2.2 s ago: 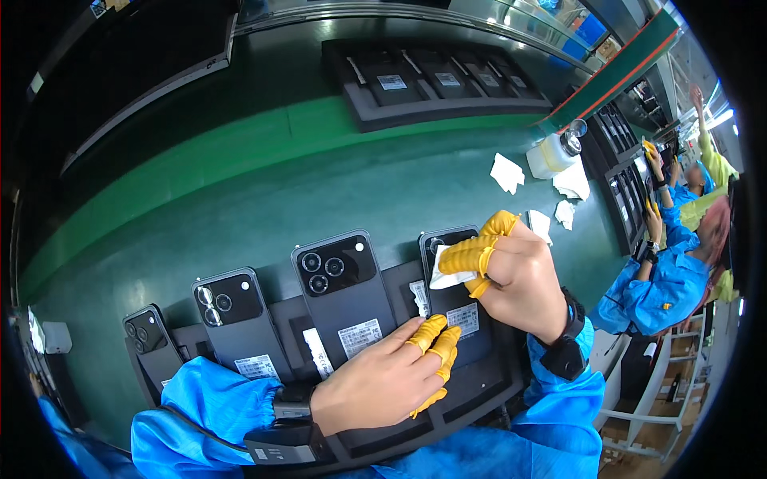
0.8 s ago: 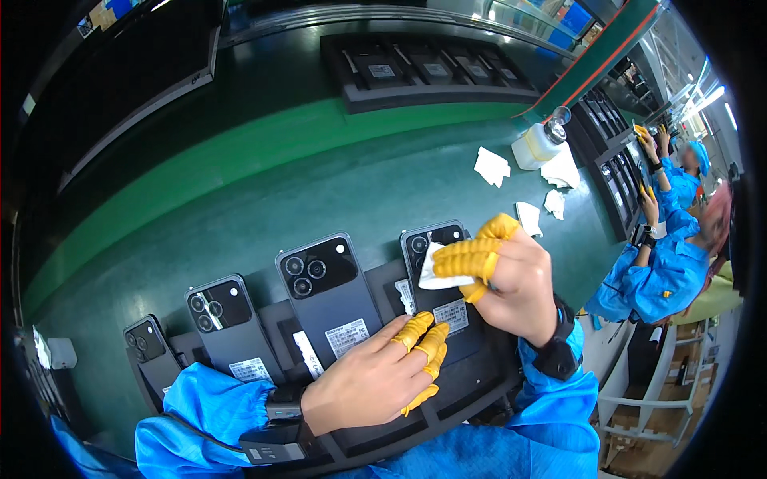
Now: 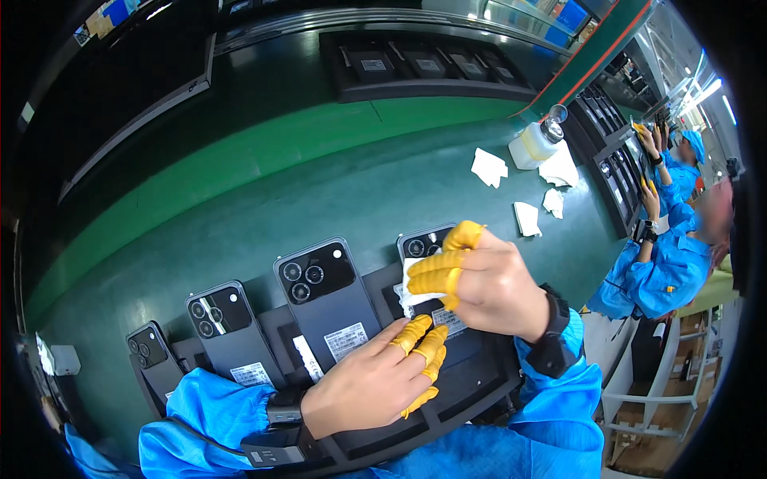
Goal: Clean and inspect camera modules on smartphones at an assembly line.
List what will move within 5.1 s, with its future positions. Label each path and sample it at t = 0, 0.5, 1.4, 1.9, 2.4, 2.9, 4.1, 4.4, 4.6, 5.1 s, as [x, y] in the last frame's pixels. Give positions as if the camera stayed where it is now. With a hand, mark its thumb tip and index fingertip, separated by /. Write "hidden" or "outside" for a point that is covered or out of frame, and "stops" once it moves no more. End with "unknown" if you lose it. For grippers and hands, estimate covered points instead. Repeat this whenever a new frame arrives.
white cleaning wipe: [417, 283] [451, 278] [428, 255] [457, 245] [454, 273] [450, 248] [454, 190] [353, 263] [347, 288] [358, 274]
left hand: [424, 395]/[433, 360] [422, 395]/[434, 356] [422, 392]/[435, 355] [425, 390]/[439, 353] [430, 390]/[443, 350] [428, 389]/[441, 350] [363, 417]/[381, 377] [378, 414]/[397, 375] [384, 410]/[399, 372] [391, 396]/[403, 359]
right hand: [445, 293]/[440, 288] [476, 289]/[463, 277] [458, 257]/[452, 251] [481, 250]/[476, 244] [481, 282]/[480, 282] [471, 253]/[467, 242] [482, 200]/[465, 178] [394, 264]/[356, 255] [390, 286]/[351, 278] [395, 272]/[365, 269]

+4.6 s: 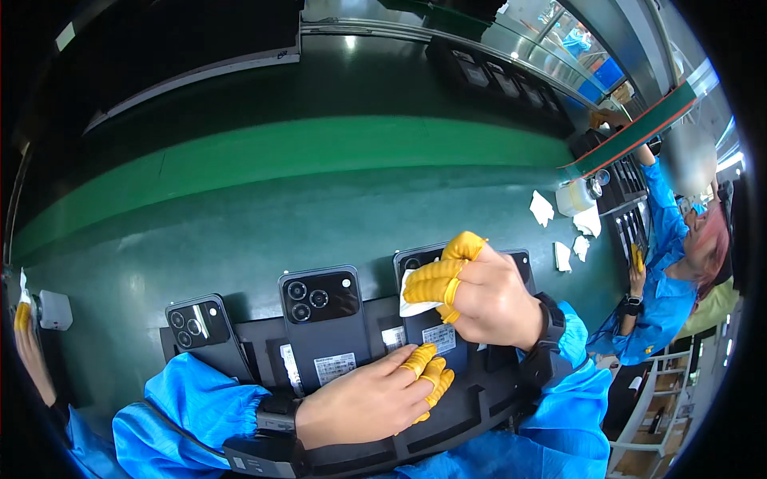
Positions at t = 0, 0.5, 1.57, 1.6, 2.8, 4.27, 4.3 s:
white cleaning wipe: [415, 295] [423, 283] [429, 269] [435, 268] [420, 276] [445, 290] [438, 288]
left hand: [419, 412]/[439, 377] [424, 400]/[440, 366] [430, 382]/[442, 354] [430, 382]/[442, 354] [425, 389]/[435, 360] [418, 397]/[441, 362] [418, 397]/[441, 362]
right hand: [452, 298]/[423, 286] [455, 286]/[433, 280] [458, 280]/[456, 271] [463, 278]/[461, 272] [451, 284]/[428, 269] [479, 295]/[484, 291] [467, 303]/[475, 300]

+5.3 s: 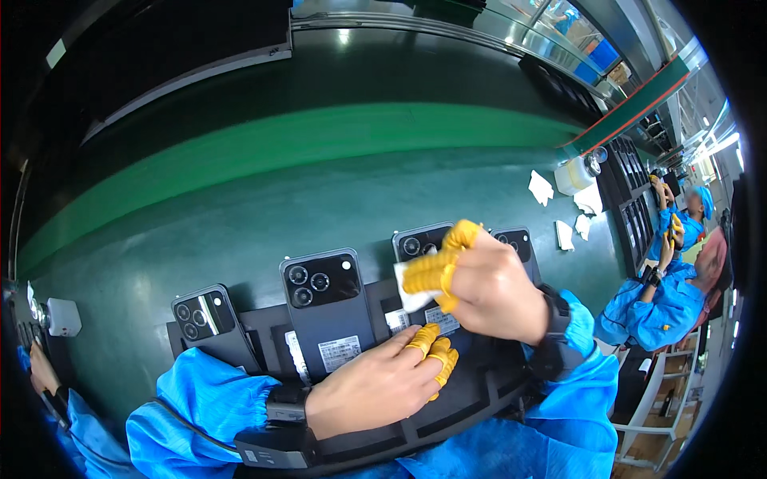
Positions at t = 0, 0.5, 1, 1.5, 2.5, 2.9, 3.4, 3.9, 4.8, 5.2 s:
white cleaning wipe: [410, 287] [436, 289] [340, 287] [327, 276] [355, 272] [362, 233] [356, 306] [380, 277] [375, 328] [401, 296]
left hand: [424, 390]/[433, 367] [427, 383]/[437, 362] [360, 423]/[390, 375] [373, 417]/[392, 372] [387, 410]/[390, 375] [392, 407]/[394, 371] [385, 410]/[390, 374] [382, 408]/[388, 368] [376, 415]/[393, 374] [311, 436]/[311, 392]
right hand: [447, 290]/[422, 278] [467, 299]/[453, 289] [378, 299]/[347, 295] [371, 296]/[357, 289] [382, 274]/[374, 269] [387, 232]/[358, 225] [397, 320]/[391, 317] [426, 288]/[394, 273] [414, 334]/[401, 327] [439, 313]/[434, 311]

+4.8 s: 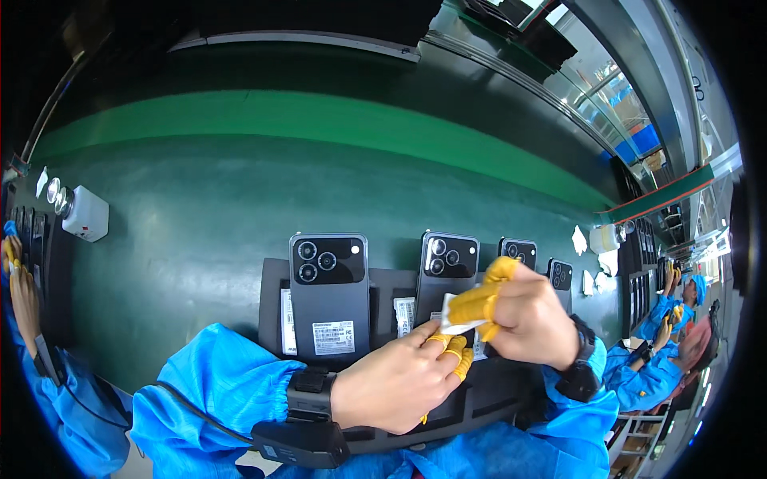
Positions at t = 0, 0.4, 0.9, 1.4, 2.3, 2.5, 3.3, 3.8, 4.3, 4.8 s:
white cleaning wipe: [455, 315] [479, 293] [345, 266] [356, 259] [337, 279] [372, 232] [329, 293] [346, 285] [338, 286] [317, 279]
left hand: [425, 400]/[449, 364] [366, 411]/[387, 364] [326, 401]/[372, 362] [342, 402]/[360, 375] [350, 391]/[373, 369] [351, 390]/[372, 364] [354, 391]/[369, 369] [347, 396]/[369, 364] [352, 394]/[374, 360] [349, 399]/[368, 369]
right hand: [486, 326]/[481, 317] [506, 315]/[507, 310] [383, 278]/[360, 269] [392, 263]/[368, 253] [379, 276]/[369, 275] [413, 233]/[384, 230] [375, 293]/[348, 293] [390, 303]/[373, 294] [380, 301]/[345, 290] [364, 299]/[349, 293]

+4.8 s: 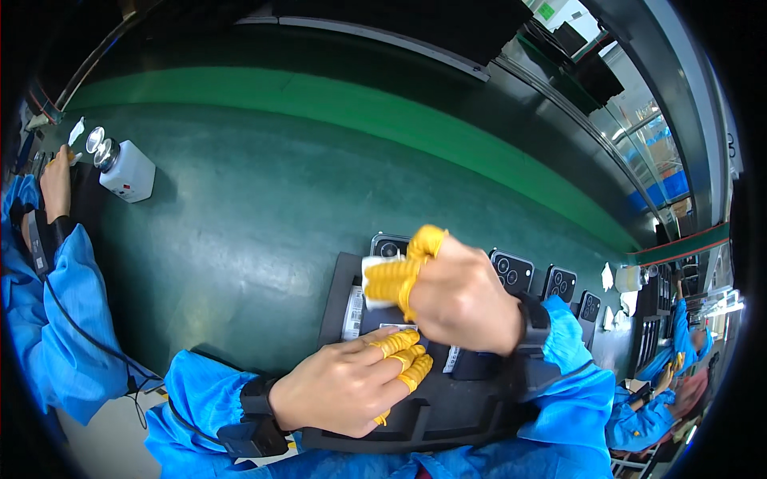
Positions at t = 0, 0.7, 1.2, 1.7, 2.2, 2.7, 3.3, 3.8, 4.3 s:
white cleaning wipe: [376, 281] [416, 272] [411, 287] [437, 273] [440, 221] [457, 272] [435, 302] [431, 290] [534, 336]
left hand: [386, 403]/[412, 375] [380, 401]/[414, 370] [369, 405]/[408, 372] [374, 403]/[408, 373] [376, 399]/[410, 372] [377, 401]/[411, 373] [376, 396]/[417, 365] [376, 395]/[412, 369] [361, 383]/[410, 355]
right hand: [419, 307]/[408, 299] [455, 281]/[438, 272] [446, 304]/[448, 299] [476, 287]/[466, 282] [470, 232]/[462, 226] [490, 290]/[477, 281] [461, 322]/[454, 313] [458, 322]/[446, 306] [544, 361]/[550, 358]

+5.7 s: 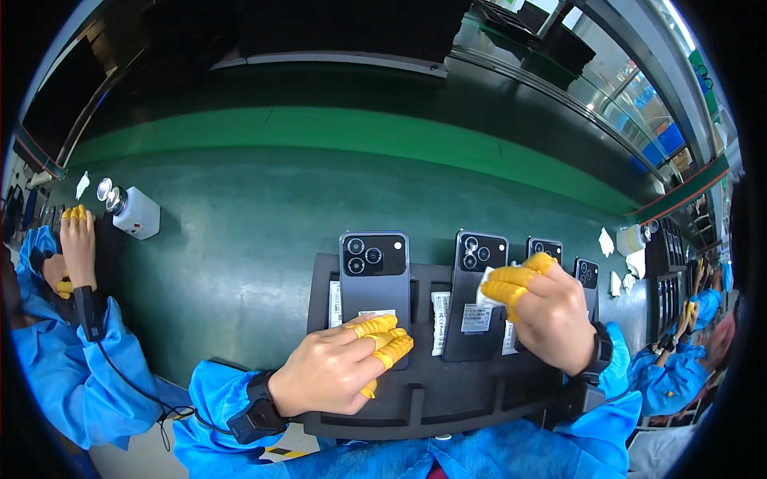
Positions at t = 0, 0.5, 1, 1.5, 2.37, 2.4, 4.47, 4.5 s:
white cleaning wipe: [489, 287] [595, 300] hidden hidden hidden hidden hidden hidden
dark gray smartphone: [585, 293] [585, 293] [585, 293] [585, 293] [590, 338] [594, 341] [563, 328] [562, 329]
dark gray smartphone: [375, 297] [375, 297] [375, 297] [375, 297] [361, 294] [362, 291] [366, 317] [359, 320]
left hand: [361, 375]/[403, 345] [346, 361]/[387, 340] [343, 356]/[379, 333] [335, 356]/[375, 333] [386, 238]/[340, 198] [386, 238]/[341, 199] [310, 294]/[328, 251] [313, 301]/[306, 241]
right hand: [512, 308]/[491, 290] [604, 315]/[605, 310] unknown

